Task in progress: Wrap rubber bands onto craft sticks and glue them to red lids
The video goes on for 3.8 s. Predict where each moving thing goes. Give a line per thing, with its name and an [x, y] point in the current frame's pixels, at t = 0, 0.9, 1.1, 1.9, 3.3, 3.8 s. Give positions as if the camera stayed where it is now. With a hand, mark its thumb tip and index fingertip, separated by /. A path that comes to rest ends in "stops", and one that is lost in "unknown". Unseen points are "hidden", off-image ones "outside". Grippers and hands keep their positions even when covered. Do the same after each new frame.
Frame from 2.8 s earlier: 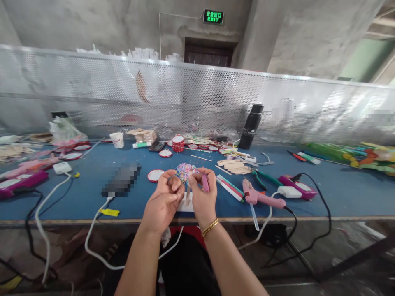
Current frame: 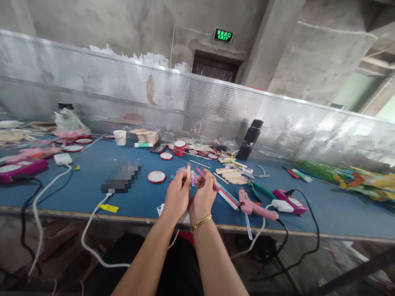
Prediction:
right hand: [208, 174]/[204, 173] [201, 177]/[201, 179] stops

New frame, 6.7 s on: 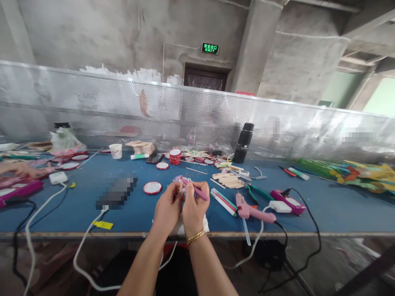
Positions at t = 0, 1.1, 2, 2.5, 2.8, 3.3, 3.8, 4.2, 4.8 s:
right hand: [192, 184]/[191, 188] [195, 180]/[192, 179] [194, 185]/[194, 187] [194, 183]/[193, 184] [194, 182]/[192, 185] [193, 184]/[193, 190] [193, 183]/[194, 184] [191, 184]/[191, 187] [190, 184]/[190, 189]

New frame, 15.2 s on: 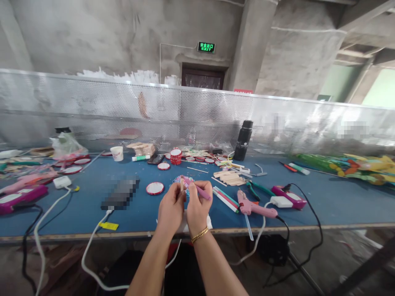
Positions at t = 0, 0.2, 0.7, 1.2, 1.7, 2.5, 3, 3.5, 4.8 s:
right hand: [193, 183]/[193, 188] [192, 183]/[192, 188] [192, 182]/[192, 187] [193, 183]/[192, 188] [192, 182]/[192, 187] [192, 183]/[192, 188] [193, 183]/[192, 188] [193, 183]/[193, 188] [201, 180]/[196, 179]

